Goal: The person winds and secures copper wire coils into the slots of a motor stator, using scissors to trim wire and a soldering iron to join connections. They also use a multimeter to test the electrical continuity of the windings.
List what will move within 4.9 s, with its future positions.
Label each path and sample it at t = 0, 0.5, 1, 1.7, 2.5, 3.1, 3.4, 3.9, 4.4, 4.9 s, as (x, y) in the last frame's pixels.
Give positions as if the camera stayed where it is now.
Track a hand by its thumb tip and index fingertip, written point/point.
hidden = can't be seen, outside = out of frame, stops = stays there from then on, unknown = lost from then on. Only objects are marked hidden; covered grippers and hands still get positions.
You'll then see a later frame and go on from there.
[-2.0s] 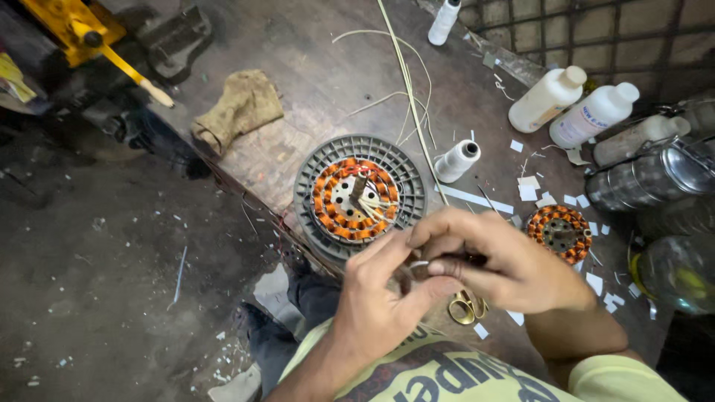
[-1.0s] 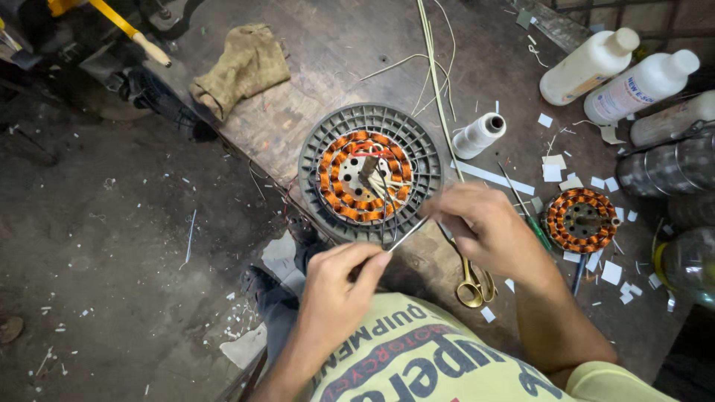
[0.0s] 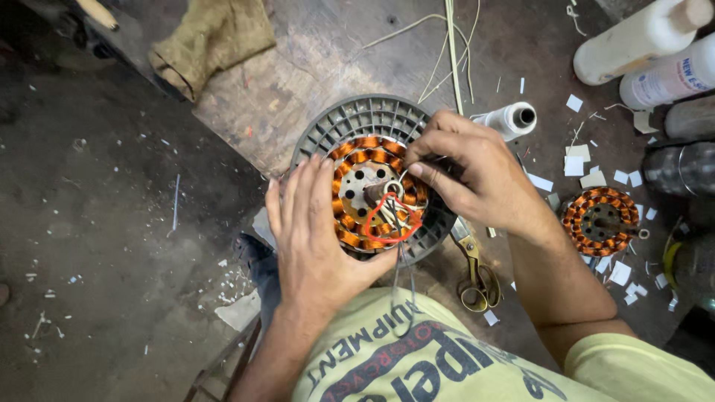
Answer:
copper-wound stator with red and black leads: (372, 193) (370, 189) (369, 187) (369, 187) (375, 192) (378, 216) stops
short white tying cord: (403, 175) (400, 185) hidden hidden (382, 194) (367, 200) (372, 216) (393, 262) (389, 247) (390, 249)
left hand: (399, 242)/(326, 158) (383, 251)/(340, 144) (372, 245)/(312, 188) (406, 254)/(370, 200) (346, 208)/(342, 197) (326, 222)/(328, 216) (317, 244)/(327, 235) (387, 266)/(385, 240) (385, 259)/(380, 253) (373, 240)/(366, 224)
right hand: (414, 171)/(413, 161) (416, 200)/(405, 174) (421, 196)/(421, 183) (408, 188)/(406, 177) (418, 195)/(416, 174) (425, 182)/(422, 175) (433, 200)/(427, 192) (419, 296)/(404, 289) (404, 240)/(397, 239) (387, 275)/(405, 249)

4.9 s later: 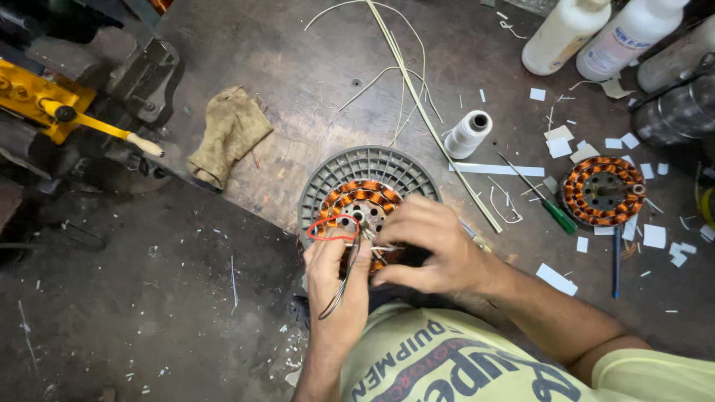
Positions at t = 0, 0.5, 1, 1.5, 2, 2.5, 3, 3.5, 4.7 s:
copper-wound stator with red and black leads: (361, 223) (362, 226) (352, 209) (352, 209) (354, 215) (344, 220) (334, 214) (344, 217) (357, 221)
short white tying cord: (380, 247) (396, 236) (400, 244) (382, 231) (378, 235) (349, 242) (358, 239) (357, 243) (362, 244)
left hand: (366, 245)/(359, 234) (355, 261)/(350, 252) (372, 275)/(366, 268) (369, 262)/(354, 281) (345, 273)/(345, 285) (399, 283)/(378, 273) (384, 267)/(371, 256) (397, 265)/(377, 272) (352, 283)/(305, 261)
right hand: (381, 268)/(387, 241) (425, 228)/(429, 225) (411, 244)/(421, 251) (417, 210)/(431, 226) (423, 213)/(435, 227) (414, 272)/(401, 263) (413, 244)/(420, 242) (412, 265)/(417, 252) (412, 227)/(407, 215)

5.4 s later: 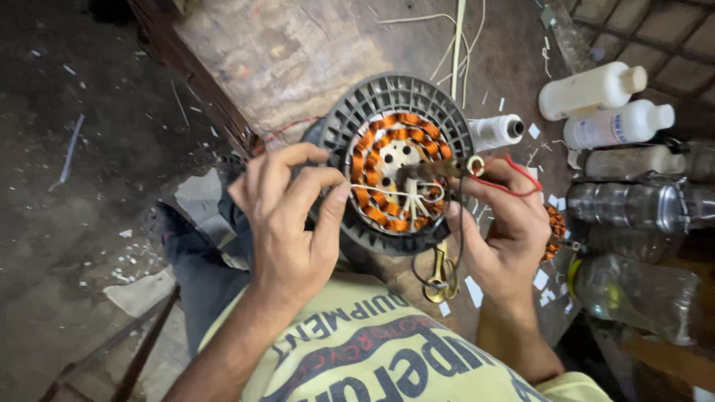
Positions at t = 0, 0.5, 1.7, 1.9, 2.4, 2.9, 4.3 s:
copper-wound stator with red and black leads: (401, 172) (400, 171) (399, 168) (400, 168) (407, 185) (413, 202) (426, 284)
short white tying cord: (397, 193) (402, 214) hidden hidden hidden (423, 223) (437, 319)
left hand: (351, 192)/(343, 182) (393, 218)/(385, 208) (391, 242)/(373, 196) (406, 252)/(371, 170) (441, 163)/(425, 124) (384, 100)/(486, 116) (346, 178)/(488, 162)
right hand: (448, 203)/(459, 177) (418, 217)/(423, 204) (409, 204)/(405, 181) (392, 232)/(420, 186) (473, 226)/(490, 205) (461, 274)/(513, 285) (390, 396)/(449, 369)

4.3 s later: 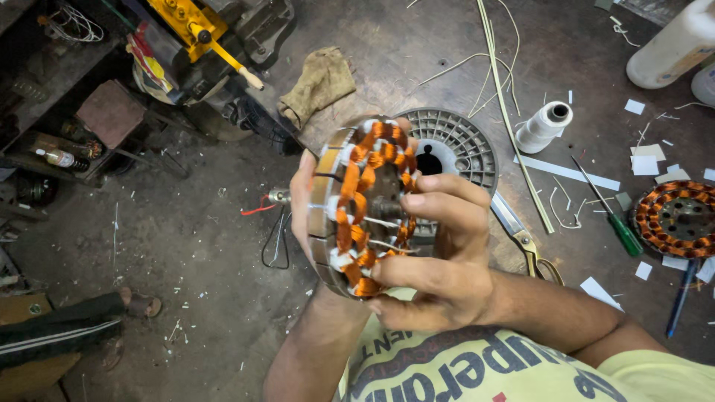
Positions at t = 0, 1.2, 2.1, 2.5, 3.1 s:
copper-wound stator with red and black leads: (363, 208) (377, 237) (374, 238) (373, 240) (407, 231)
short white tying cord: (383, 234) (324, 247) (363, 268) (328, 261) (400, 272)
left hand: (302, 155)/(380, 122) (310, 174)/(388, 143) (305, 179)/(378, 149) (295, 184)/(372, 147) (353, 192)/(386, 145)
right hand: (368, 301)/(385, 263) (391, 336)/(399, 261) (380, 350)/(396, 293) (416, 264)/(420, 239) (420, 268)/(403, 235)

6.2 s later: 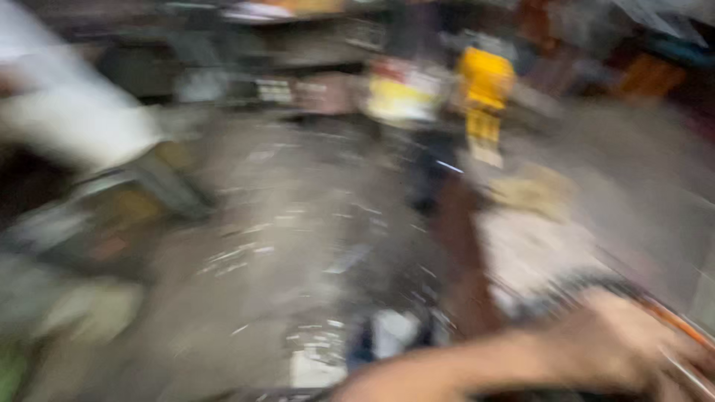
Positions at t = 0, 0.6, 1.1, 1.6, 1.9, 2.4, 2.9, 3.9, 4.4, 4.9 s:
copper-wound stator with red and black leads: (659, 335) (653, 354) (653, 357) (657, 364) (658, 366) (653, 360) (616, 335) (650, 364) (659, 366) (656, 363)
short white tying cord: hidden (646, 389) (651, 364) (638, 381) (655, 377) (652, 361) (598, 337) (647, 349) (663, 365) (656, 356)
left hand: (669, 357)/(679, 351) (641, 379)/(657, 373) (636, 376)/(650, 368) (631, 369)/(651, 371) (654, 366)/(660, 359) (628, 348)/(647, 348) (591, 318)/(609, 317) (629, 344)/(640, 342) (635, 354)/(661, 352) (643, 350)/(633, 344)

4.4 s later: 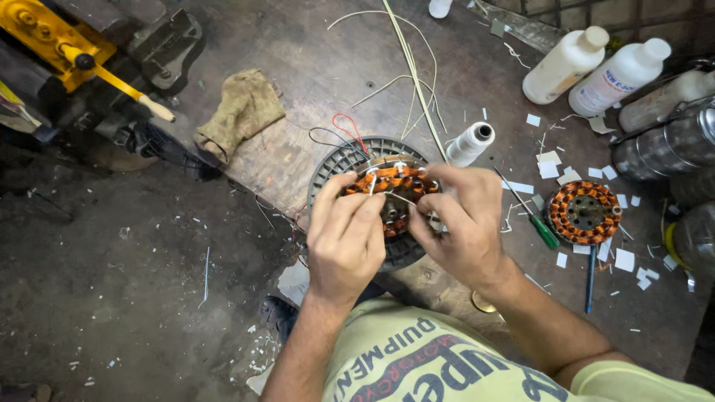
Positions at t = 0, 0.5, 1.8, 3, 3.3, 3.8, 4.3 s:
left hand: (372, 206)/(378, 194) (372, 199)/(363, 203) (398, 217)/(393, 203) (385, 213)/(384, 206) (387, 211)/(387, 210) (359, 207)/(341, 207) (395, 220)/(376, 207)
right hand: (413, 210)/(423, 207) (418, 206)/(423, 204) (414, 201)/(422, 212) (398, 207)/(417, 193) (395, 221)/(404, 209) (413, 197)/(421, 193) (397, 218)/(399, 220)

